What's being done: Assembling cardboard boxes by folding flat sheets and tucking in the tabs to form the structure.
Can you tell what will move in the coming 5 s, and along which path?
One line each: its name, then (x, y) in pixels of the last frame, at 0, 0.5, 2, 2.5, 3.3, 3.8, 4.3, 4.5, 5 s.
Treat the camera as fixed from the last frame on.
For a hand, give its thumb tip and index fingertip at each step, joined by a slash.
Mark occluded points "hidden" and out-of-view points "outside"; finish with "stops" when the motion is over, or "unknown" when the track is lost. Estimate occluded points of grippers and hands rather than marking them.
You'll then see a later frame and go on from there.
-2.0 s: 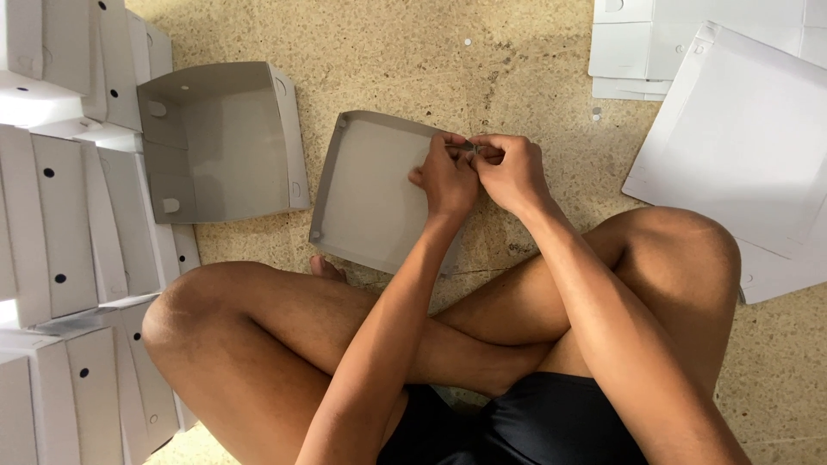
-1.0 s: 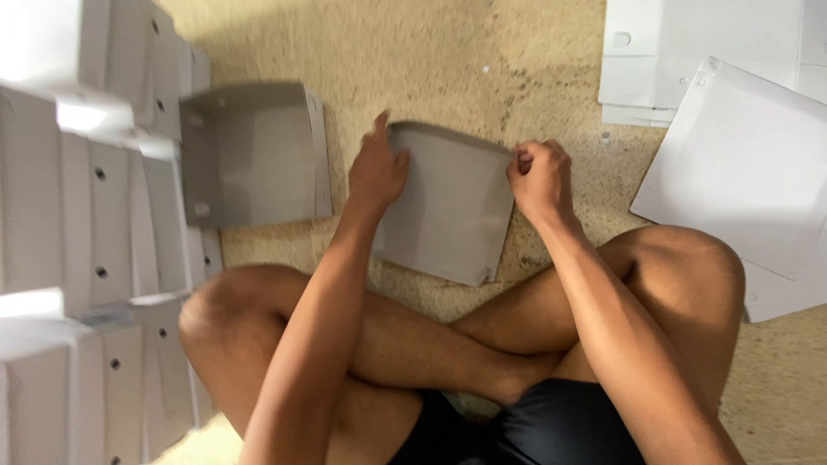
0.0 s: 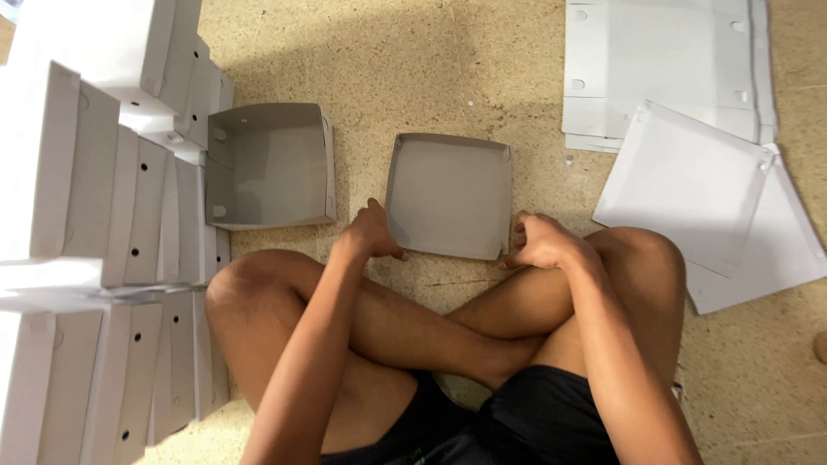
shallow cardboard box lid: (450, 196) (444, 187) (423, 175) (400, 183) (403, 177) (404, 167) (402, 168) (400, 169) (404, 184)
left hand: (409, 255)/(374, 210) (406, 246)/(383, 209) (455, 248)/(455, 240) (449, 236)/(457, 223) (459, 229)/(456, 213) (457, 216)/(458, 202) (458, 216)/(457, 207) (457, 216)/(451, 202) (454, 226)/(459, 220)
right hand: (503, 262)/(518, 236) (501, 238)/(508, 210) (465, 237)/(472, 230) (461, 232)/(464, 223) (467, 214)/(466, 220) (466, 207)/(468, 208) (465, 212)/(470, 210) (466, 214)/(467, 211) (462, 224)/(464, 223)

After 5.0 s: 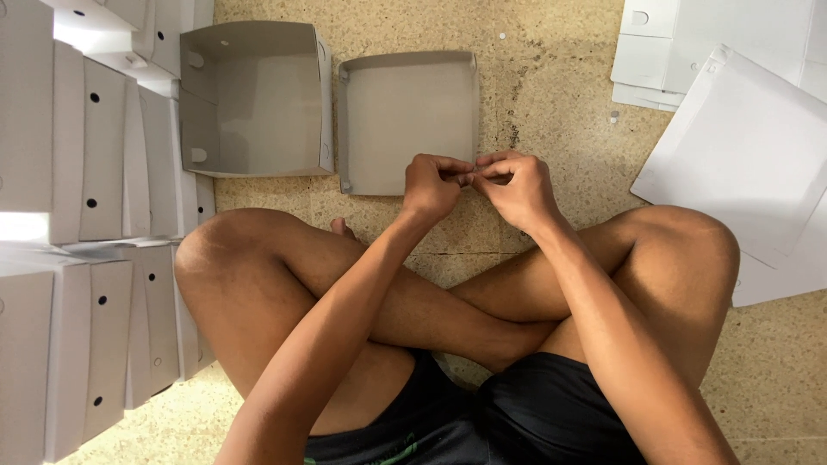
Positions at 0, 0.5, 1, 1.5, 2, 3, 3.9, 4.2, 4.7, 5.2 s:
shallow cardboard box lid: (407, 123) (409, 152) (438, 120) (437, 102) (427, 87) outside (431, 4) (455, 47) (475, 65) (488, 63)
deep cardboard box base: (256, 99) (256, 99) (256, 99) (256, 99) (254, 99) (441, 93) (475, 88) (480, 122) (476, 116) (482, 101)
left hand: (464, 180)/(470, 173) (459, 184)/(458, 164) (425, 192)/(371, 143) (434, 167)/(384, 141) (359, 150)/(327, 137) (469, 170)/(431, 102) (415, 161)/(394, 98) (424, 155)/(393, 105) (423, 147)/(407, 77) (412, 136)/(410, 79)
right hand: (475, 180)/(476, 179) (485, 191)/(496, 183) (510, 168)/(515, 153) (495, 157)/(519, 122) (508, 128)/(517, 121) (701, 13)/outside (494, 17)/outside (512, 108)/(494, 78) (521, 143)/(516, 94) (532, 152)/(526, 102)

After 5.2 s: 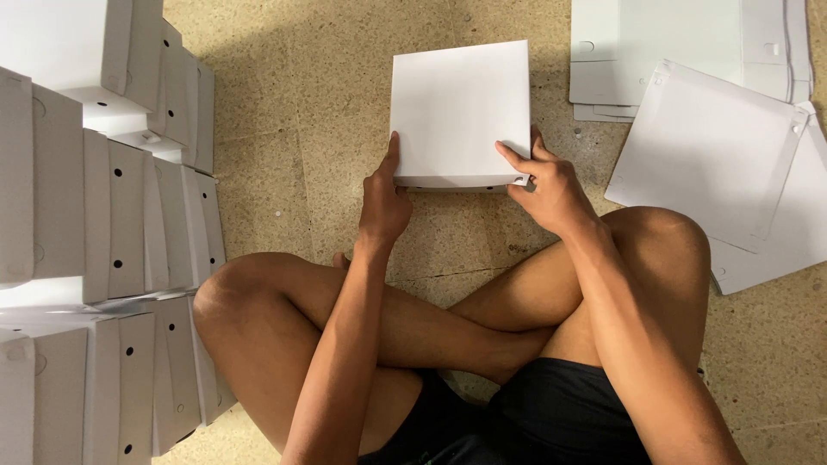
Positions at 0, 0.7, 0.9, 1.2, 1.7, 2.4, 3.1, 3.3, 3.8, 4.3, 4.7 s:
shallow cardboard box lid: (461, 114) (453, 114) (449, 114) (438, 115) (432, 119) (452, 196) (453, 187) (447, 198) outside outside outside
deep cardboard box base: (461, 145) (453, 141) (449, 140) (438, 138) (432, 140) (455, 212) (460, 205) (453, 214) outside outside outside
left hand: (402, 184)/(394, 135) (398, 184)/(385, 142) (402, 186)/(384, 141) (405, 186)/(371, 138) (431, 207)/(369, 132) (407, 156)/(392, 136) (398, 182)/(377, 184) (394, 187)/(386, 189) (218, 199)/(226, 180) (182, 200)/(200, 164) (195, 187)/(208, 153)
right hand: (513, 185)/(500, 142) (519, 180)/(508, 138) (507, 184)/(520, 132) (498, 186)/(502, 144) (475, 196)/(481, 164) (491, 158)/(489, 118) (508, 161)/(511, 157) (502, 173)/(494, 175) outside outside outside/(93, 4)

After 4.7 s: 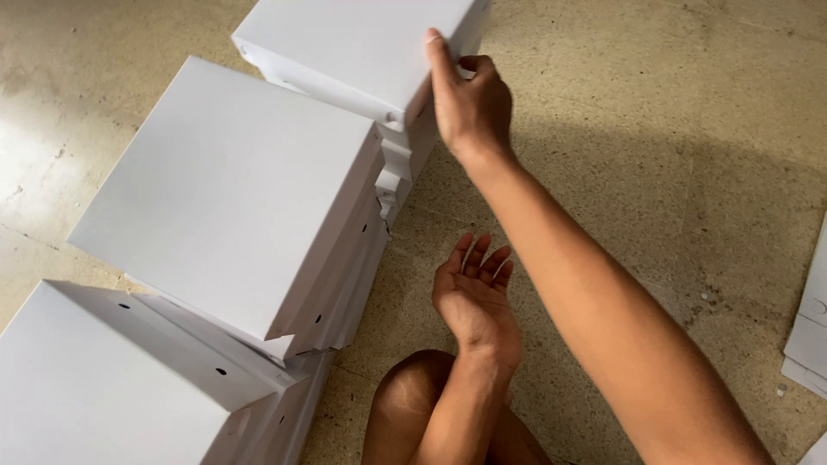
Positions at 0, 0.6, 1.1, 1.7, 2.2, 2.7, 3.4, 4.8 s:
shallow cardboard box lid: (355, 41) (367, 24) hidden hidden hidden hidden hidden hidden
flat cardboard box blank with holes: (813, 323) (813, 323) (813, 323) outside outside outside (659, 278) (623, 287)
left hand: (451, 261)/(472, 232) (451, 261)/(472, 234) (487, 259)/(504, 235) (499, 266)/(514, 244) (514, 274)/(533, 252) (582, 283)/(560, 271) (572, 359)/(598, 293) (611, 328)/(595, 317)
right hand: (440, 38)/(454, 68) (524, 52)/(493, 35) (739, 306)/(817, 298) (760, 329)/(822, 316) outside outside (670, 354)/(662, 357) (638, 349)/(641, 364)

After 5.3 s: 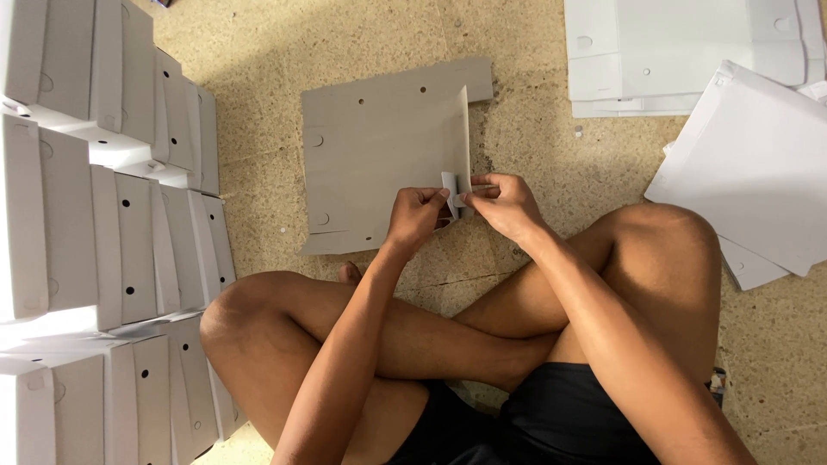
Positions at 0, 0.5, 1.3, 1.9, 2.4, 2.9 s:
flat cardboard box blank with holes: (388, 161) (385, 158) (388, 177) (412, 197) (404, 200) (403, 180)
left hand: (444, 194)/(451, 197) (446, 194)/(451, 194) (460, 213)/(461, 199) (486, 235)/(484, 186) (474, 262)/(487, 200) (489, 223)/(471, 196)
right hand: (466, 202)/(470, 188) (458, 202)/(465, 184) (452, 197)/(468, 182) (519, 150)/(535, 155) (523, 158)/(524, 164) (478, 169)/(483, 169)

